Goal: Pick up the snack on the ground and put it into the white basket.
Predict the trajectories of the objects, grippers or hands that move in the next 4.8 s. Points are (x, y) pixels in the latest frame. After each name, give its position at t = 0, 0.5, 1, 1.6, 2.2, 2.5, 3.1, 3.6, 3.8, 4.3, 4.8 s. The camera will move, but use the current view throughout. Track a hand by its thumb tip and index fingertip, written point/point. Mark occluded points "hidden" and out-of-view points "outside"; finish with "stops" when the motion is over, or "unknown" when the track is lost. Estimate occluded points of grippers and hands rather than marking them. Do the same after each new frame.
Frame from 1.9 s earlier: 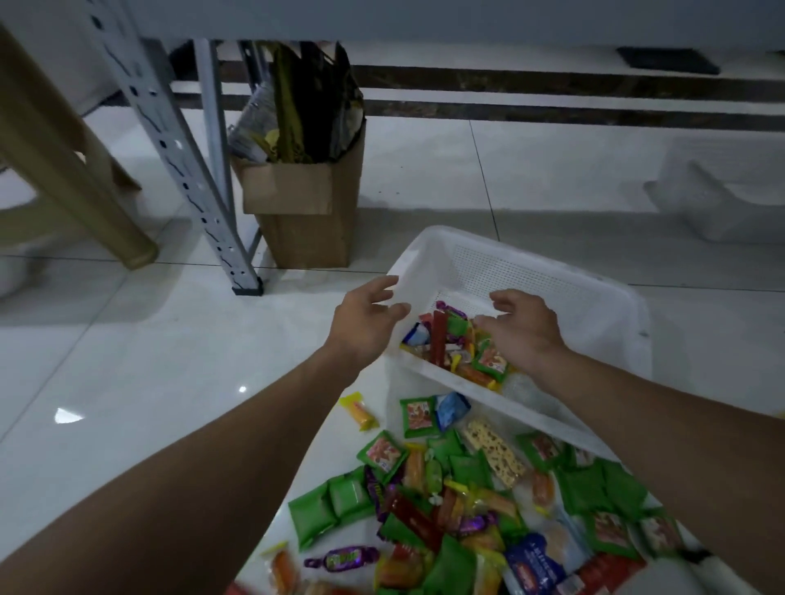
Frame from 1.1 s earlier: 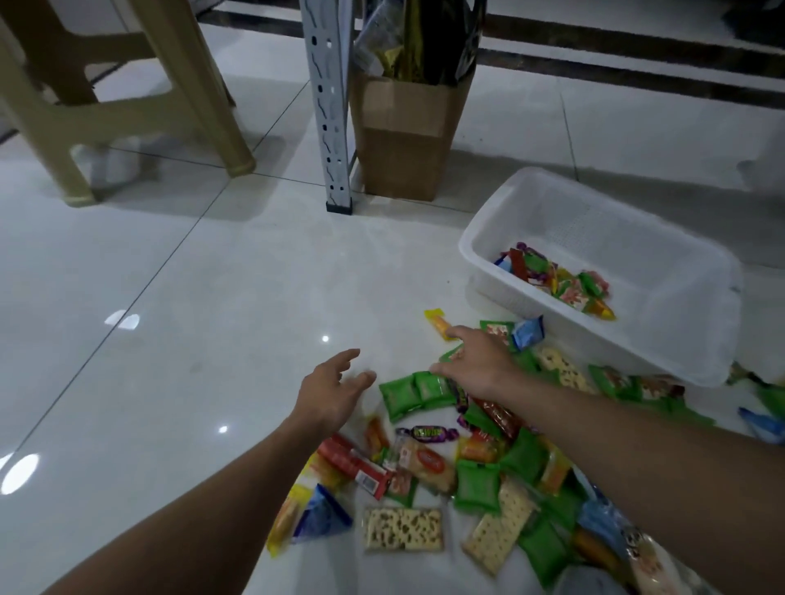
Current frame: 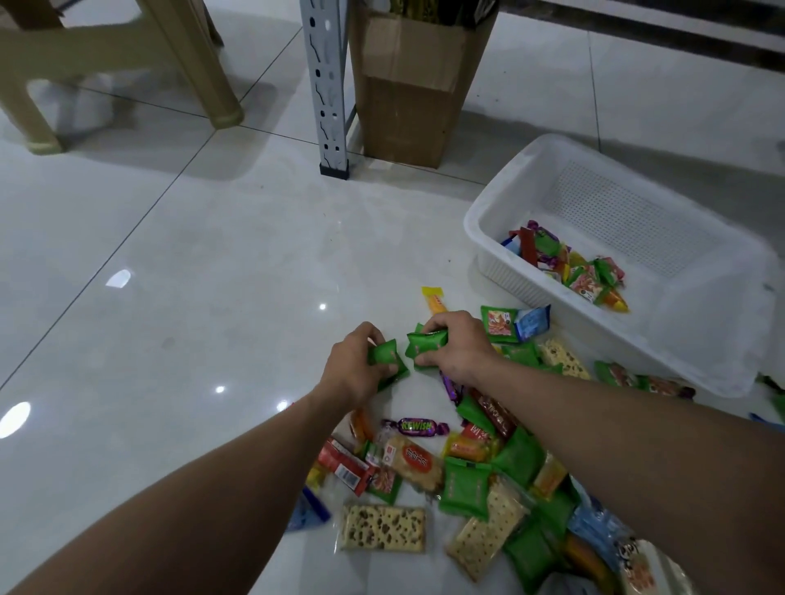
green snack packet: (388, 362) (404, 279) (520, 219) (554, 247) (538, 248) stops
green snack packet: (426, 346) (461, 265) (617, 213) (624, 242) (610, 251) (603, 255) (591, 263) stops
long red snack packet with barcode: (343, 464) (343, 464) (343, 464) (343, 464) (343, 464) (343, 464) (343, 464) (318, 426) (325, 408) (363, 363) (423, 337)
blue triangular snack packet: (307, 512) (307, 512) (307, 512) (307, 512) (307, 512) (307, 512) (307, 512) (307, 512) (302, 504) (316, 465) (352, 395)
left hand: (395, 364)/(383, 346) (415, 281)/(405, 266) (532, 224)/(532, 201) (578, 215)/(572, 199) (494, 196)/(475, 161) (425, 220)/(409, 188) (315, 360)/(303, 315) (303, 490)/(280, 401) (299, 528)/(285, 456) (318, 481)/(324, 447) (359, 412)/(361, 385)
right hand: (414, 363)/(421, 337) (442, 274)/(462, 248) (597, 213)/(640, 195) (617, 236)/(638, 228) (580, 211)/(601, 195) (507, 245)/(538, 219) (347, 402)/(372, 352) (333, 458)/(339, 420) (345, 437)/(337, 417) (363, 382)/(366, 357) (419, 362)/(431, 332)

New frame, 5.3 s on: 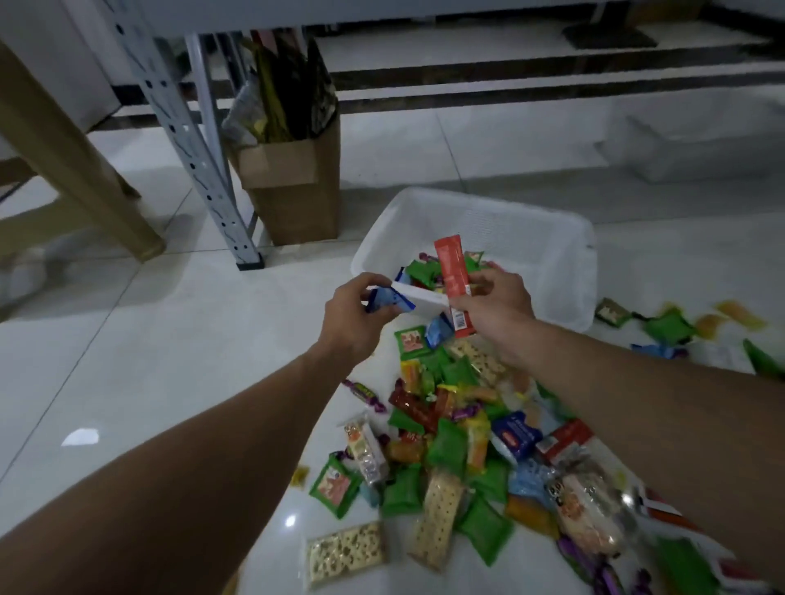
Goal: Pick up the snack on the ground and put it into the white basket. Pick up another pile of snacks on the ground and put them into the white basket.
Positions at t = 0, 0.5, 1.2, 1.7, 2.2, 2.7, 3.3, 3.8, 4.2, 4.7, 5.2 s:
long red snack packet with barcode: (455, 283) (499, 255) (499, 289) (499, 289) (499, 289) (499, 289) (499, 289) (499, 289) (499, 289) (499, 289) hidden
blue triangular snack packet: (389, 299) (455, 265) (451, 284) stops
green snack packet with picture: (335, 486) (335, 486) (335, 486) (335, 486) (335, 486) (331, 476) (343, 360) (439, 265) hidden hidden hidden
clear-wrapped biscuit pack: (365, 449) (365, 449) (365, 449) (365, 449) (356, 419) (368, 391) (401, 324) (513, 266) (537, 259) (510, 274) hidden
left hand: (399, 306)/(395, 285) (463, 270)/(462, 250) (417, 268)/(408, 246) (319, 400)/(305, 375) (306, 469)/(298, 428) (333, 476)/(323, 438) (353, 364)/(348, 359) (444, 268)/(441, 260) (481, 270)/(473, 256) (486, 239)/(467, 218) unknown
right hand: (447, 296)/(457, 275) (497, 260)/(507, 248) (484, 277)/(488, 263) (371, 404)/(385, 367) (357, 445)/(368, 416) (366, 406)/(373, 402) (401, 330)/(408, 314) (508, 275)/(512, 264) (535, 269)/(540, 260) (534, 240)/(549, 228) unknown

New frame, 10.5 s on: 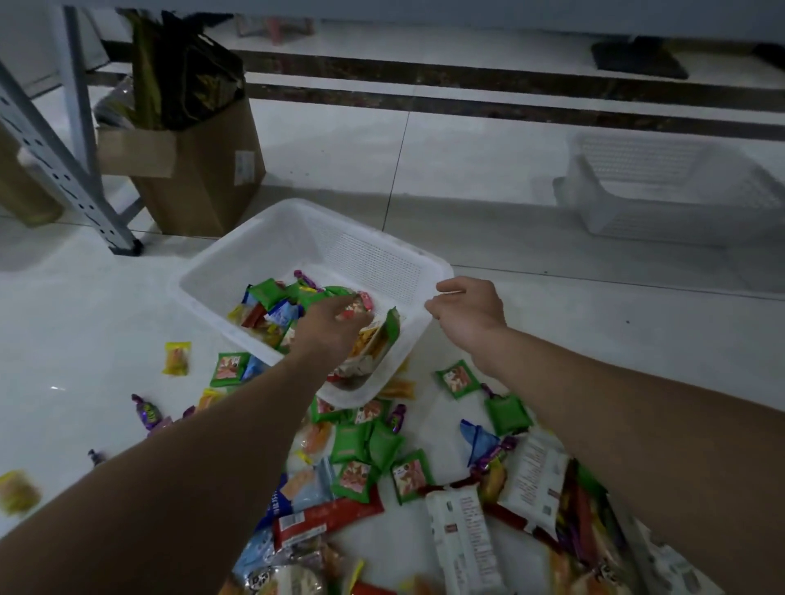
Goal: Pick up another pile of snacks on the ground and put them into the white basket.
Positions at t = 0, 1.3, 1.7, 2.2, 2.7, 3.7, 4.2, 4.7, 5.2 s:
green snack packet: hidden outside outside outside outside (408, 313) (370, 319) stops
purple wrapped candy: outside outside outside outside outside (338, 326) hidden hidden hidden
left hand: (371, 309)/(353, 295) outside/(780, 498) outside outside outside (348, 327)/(344, 329) (364, 323)/(354, 301) (512, 314)/(493, 287) (718, 419)/(689, 379)
right hand: (430, 301)/(439, 285) outside outside outside outside (397, 318)/(414, 303) (415, 303)/(433, 277) (595, 361)/(624, 331) outside

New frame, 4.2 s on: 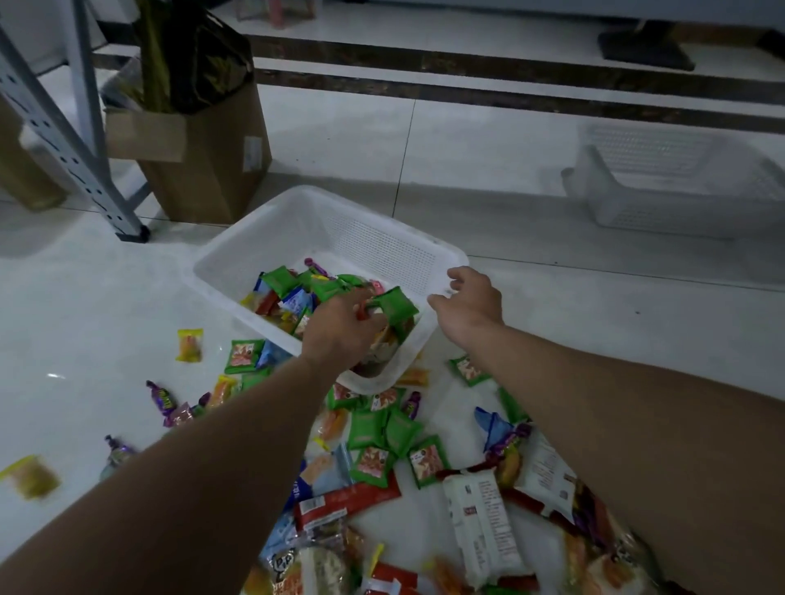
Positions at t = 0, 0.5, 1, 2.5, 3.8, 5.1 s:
clear-wrapped snack bar: (704, 453) (704, 453) (704, 453) (693, 408) (340, 288) (319, 334)
thin red stick sachet: (754, 497) (754, 497) (754, 497) (766, 464) (417, 298) (368, 318)
left hand: (384, 310)/(372, 288) (533, 302)/(512, 275) (733, 406)/(704, 368) (706, 415)/(715, 375) (356, 302)/(332, 253) (603, 347)/(573, 310)
right hand: (435, 291)/(452, 265) (615, 349)/(642, 320) outside (781, 481)/(780, 471) (409, 311)/(420, 298) (677, 399)/(691, 349)

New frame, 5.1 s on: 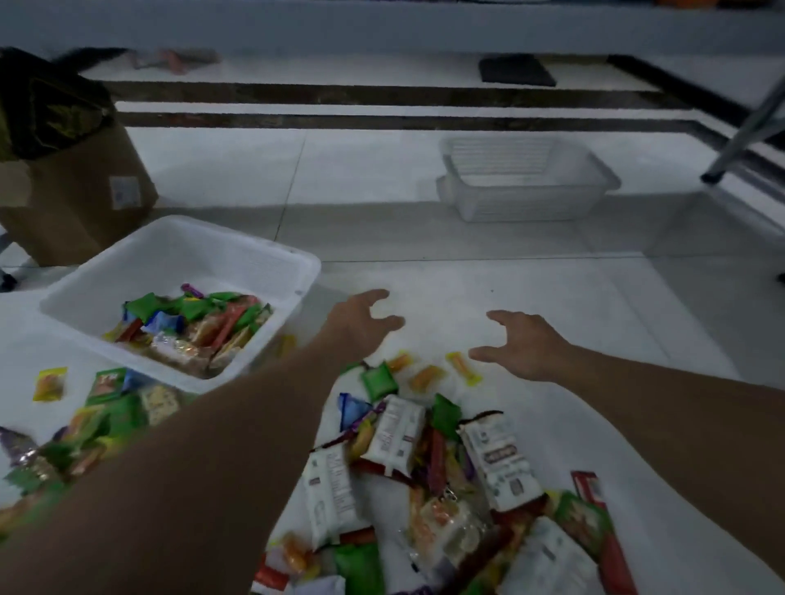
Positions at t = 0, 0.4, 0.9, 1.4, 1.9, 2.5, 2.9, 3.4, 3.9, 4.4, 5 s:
white snack pack with dark red ends: (500, 461) (500, 461) (505, 463) (509, 454) (537, 449) (522, 408) (436, 316) (233, 269) (191, 312) (199, 317) (204, 325)
green snack packet with picture: (581, 521) (581, 521) (581, 520) (588, 492) (592, 463) (572, 420) (493, 327) (325, 284) (267, 275) (267, 299) (267, 299)
long red snack packet: (606, 535) (606, 535) (606, 535) (632, 527) (618, 500) (586, 452) (500, 363) (322, 320) (260, 306) (273, 307) hidden
left hand: (404, 316)/(389, 290) (522, 420)/(502, 385) (525, 473)/(491, 402) (528, 457)/(476, 392) (538, 463)/(529, 406) (525, 412)/(504, 365) (438, 318)/(416, 278) (246, 270)/(214, 230) (198, 307)/(181, 283) (211, 303)/(200, 281) (333, 320)/(314, 288)
right hand: (467, 349)/(489, 308) (568, 461)/(581, 412) (578, 531)/(591, 474) (580, 497)/(594, 481) (584, 462)/(598, 449) (568, 417)/(580, 404) (489, 329)/(504, 316) (309, 282)/(328, 276) (241, 273)/(265, 271) (271, 267)/(286, 260) (395, 313)/(412, 292)

